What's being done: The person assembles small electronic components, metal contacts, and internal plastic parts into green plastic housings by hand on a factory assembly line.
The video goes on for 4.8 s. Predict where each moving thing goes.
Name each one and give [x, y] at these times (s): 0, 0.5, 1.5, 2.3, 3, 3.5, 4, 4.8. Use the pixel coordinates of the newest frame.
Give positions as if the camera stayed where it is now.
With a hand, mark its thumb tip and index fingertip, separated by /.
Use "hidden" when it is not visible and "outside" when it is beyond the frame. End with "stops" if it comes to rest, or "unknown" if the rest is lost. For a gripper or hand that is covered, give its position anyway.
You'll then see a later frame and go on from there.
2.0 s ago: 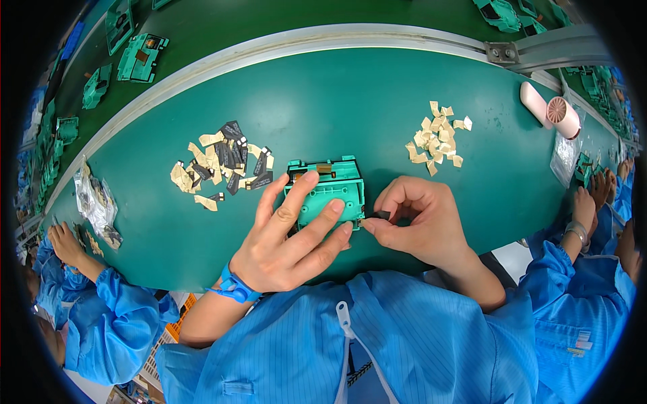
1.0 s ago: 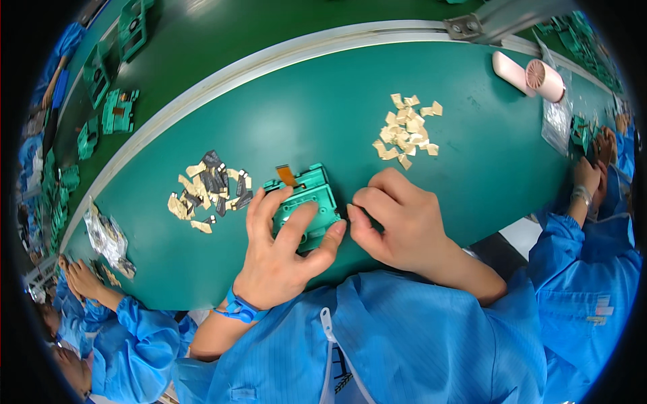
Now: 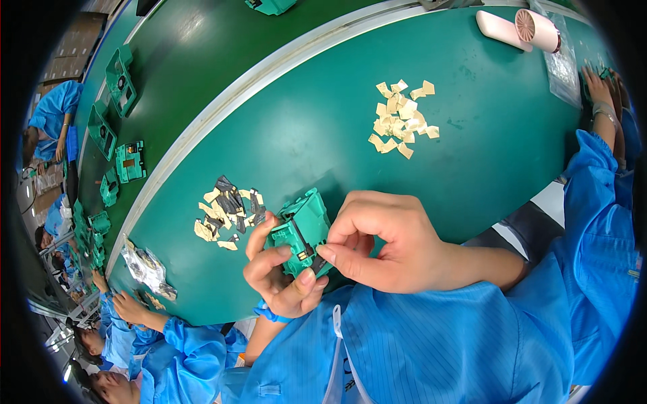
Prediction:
green plastic housing: [301, 230] [300, 232] [299, 233] [155, 127] [139, 149] stops
black flexible contact strip: hidden hidden hidden hidden [289, 205] [308, 203] [334, 209] hidden
left hand: [330, 270]/[319, 276] [332, 269]/[321, 278] [330, 270]/[322, 277] [175, 132]/[154, 123] [279, 217]/[274, 209] [320, 223]/[312, 203] [327, 221]/[327, 213] [337, 224]/[336, 214]
right hand: [330, 255]/[340, 251] [329, 256]/[339, 251] [325, 250]/[327, 207] [331, 229]/[327, 222] [305, 214]/[295, 177] [329, 217]/[331, 196] [343, 203]/[342, 178] [364, 204]/[348, 201]

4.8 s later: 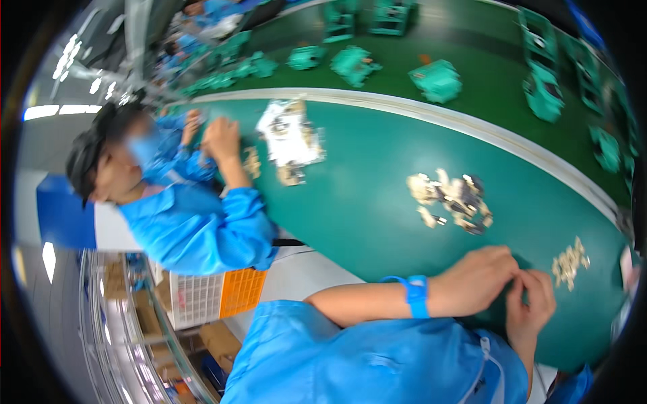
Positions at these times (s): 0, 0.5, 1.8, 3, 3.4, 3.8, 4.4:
black flexible contact strip: hidden hidden [534, 269] [527, 289] [537, 287] [539, 290] [579, 294]
left hand: [504, 279]/[511, 274] [506, 275]/[506, 271] [525, 270]/[528, 266] [521, 283]/[524, 279] [523, 288]/[538, 281] [530, 289]/[540, 288] [561, 272]/[560, 263]
right hand: [519, 282]/[521, 274] [519, 276]/[520, 271] [563, 277]/[567, 269] [526, 299]/[523, 287] [533, 294]/[531, 286] [532, 297]/[532, 294] [573, 306]/[582, 302]

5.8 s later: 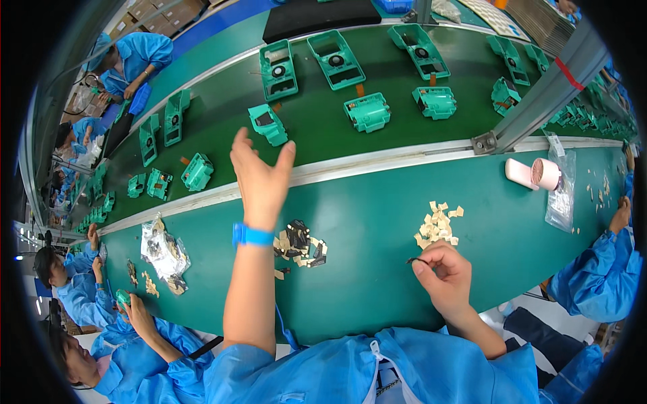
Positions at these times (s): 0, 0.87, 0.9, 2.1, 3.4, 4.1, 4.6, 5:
green plastic housing: [268, 124] [374, 272] [375, 272] [382, 270] [388, 266] [388, 265] [384, 263] [399, 261]
black flexible contact strip: [416, 261] [439, 257] [439, 258] [411, 291] [412, 288] [417, 285] [389, 289] [381, 290]
left hand: [289, 148]/[243, 131] [367, 308]/[386, 290] [371, 309]/[391, 292] [386, 300]/[383, 259] [390, 297]/[391, 259] [390, 300]/[398, 289] [370, 298]/[378, 293] [365, 301]/[374, 293]
right hand: [414, 266]/[418, 264] [434, 265]/[436, 261] [435, 265]/[436, 262] [409, 296]/[420, 294] [412, 295]/[423, 289] [409, 293]/[421, 291] [392, 301]/[407, 283] [392, 290]/[399, 292]

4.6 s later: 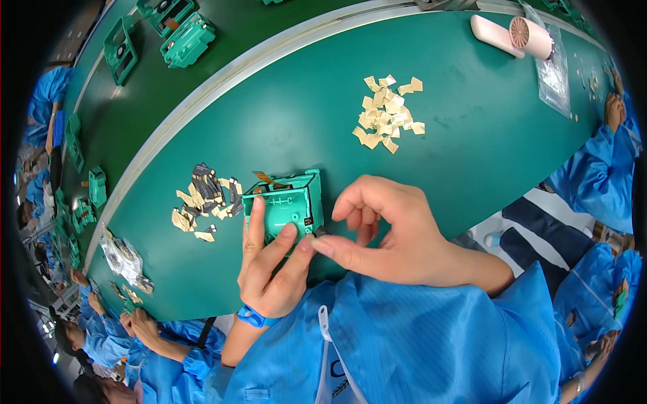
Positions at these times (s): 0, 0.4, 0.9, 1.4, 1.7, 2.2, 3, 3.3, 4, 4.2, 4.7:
green plastic housing: [286, 207] [292, 210] [293, 210] [293, 212] [292, 213] [292, 218] [111, 133] [96, 143] stops
black flexible contact strip: [317, 234] [299, 244] [287, 247] [285, 247] [284, 243] [278, 232] hidden hidden hidden hidden hidden
black flexible contact strip: hidden hidden hidden hidden hidden hidden hidden hidden [286, 196] [316, 201] [327, 193]
left hand: [308, 243]/[309, 240] [290, 257]/[293, 249] [279, 263]/[279, 251] [284, 260]/[278, 253] [280, 253]/[277, 253] [282, 261]/[276, 247] [125, 142]/[118, 132] [173, 170]/[164, 160] [279, 207]/[291, 197] [313, 209]/[316, 204] [331, 204]/[332, 196]
right hand: [327, 250]/[343, 219] [316, 240]/[329, 239] [303, 247]/[321, 240] [302, 247]/[320, 241] [298, 246]/[318, 237] [291, 246]/[295, 185] [260, 202]/[257, 190] [257, 179]/[253, 169] [301, 200]/[294, 186] [316, 191]/[314, 189] [354, 205]/[346, 187]

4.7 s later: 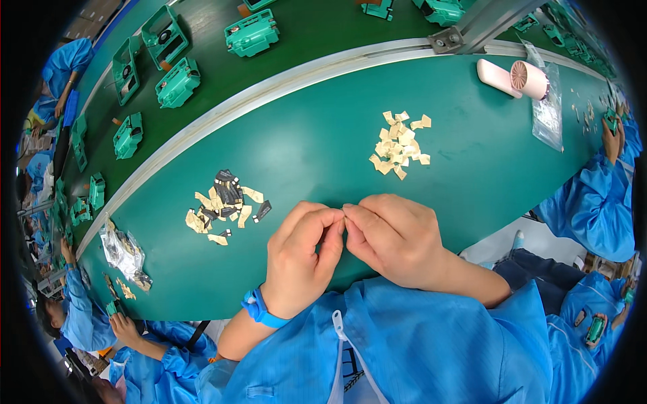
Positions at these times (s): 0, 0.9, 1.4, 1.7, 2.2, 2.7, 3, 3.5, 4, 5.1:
black flexible contact strip: [334, 214] [354, 203] [390, 196] [365, 198] [407, 188] [419, 189] [426, 188] [478, 169] [453, 175] hidden
left hand: [337, 223]/[339, 216] [341, 213]/[344, 206] [371, 198]/[381, 194] [362, 197]/[361, 187] [395, 205]/[404, 193] [402, 203]/[413, 184] [406, 192]/[409, 185] [416, 161]/[413, 155] [443, 164]/[433, 167] [366, 188]/[347, 151]
right hand: [357, 226]/[353, 210] [422, 155]/[421, 146] [424, 179]/[435, 155] [373, 203]/[370, 200] [411, 197]/[406, 185] [421, 200]/[409, 192] [432, 199]/[424, 190] [483, 171]/[489, 156] [472, 178]/[470, 169] outside

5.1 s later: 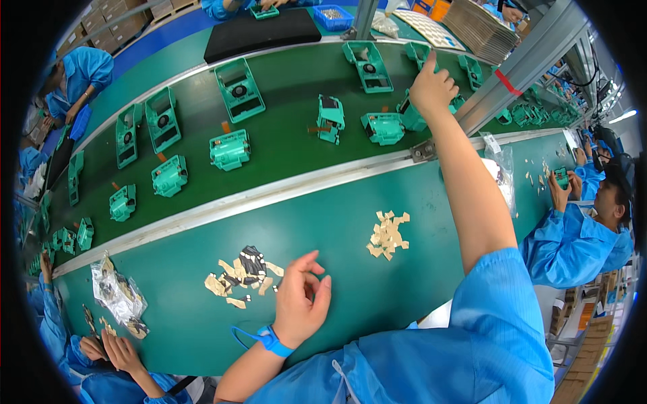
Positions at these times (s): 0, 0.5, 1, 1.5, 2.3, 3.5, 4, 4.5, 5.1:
green plastic housing: hidden hidden [329, 285] [354, 279] [337, 273] [346, 265] [356, 263] [350, 270] [356, 268]
black flexible contact strip: hidden hidden [360, 208] [385, 214] [404, 260] [389, 254] [412, 275] [377, 282] [384, 278]
left hand: [324, 281]/[311, 253] [323, 276]/[315, 254] [341, 306]/[311, 263] [357, 313]/[358, 274] [348, 313]/[329, 288] [364, 292]/[333, 268] [361, 301]/[371, 267] [353, 300]/[355, 275] [356, 301]/[359, 272]
right hand: [422, 77]/[438, 57] [440, 64]/[445, 20] [351, 274]/[360, 222] [383, 265]/[387, 219] [407, 264]/[404, 251] [395, 258]/[407, 254] [413, 274]/[421, 269] [380, 285]/[389, 278] [387, 280]/[399, 272]

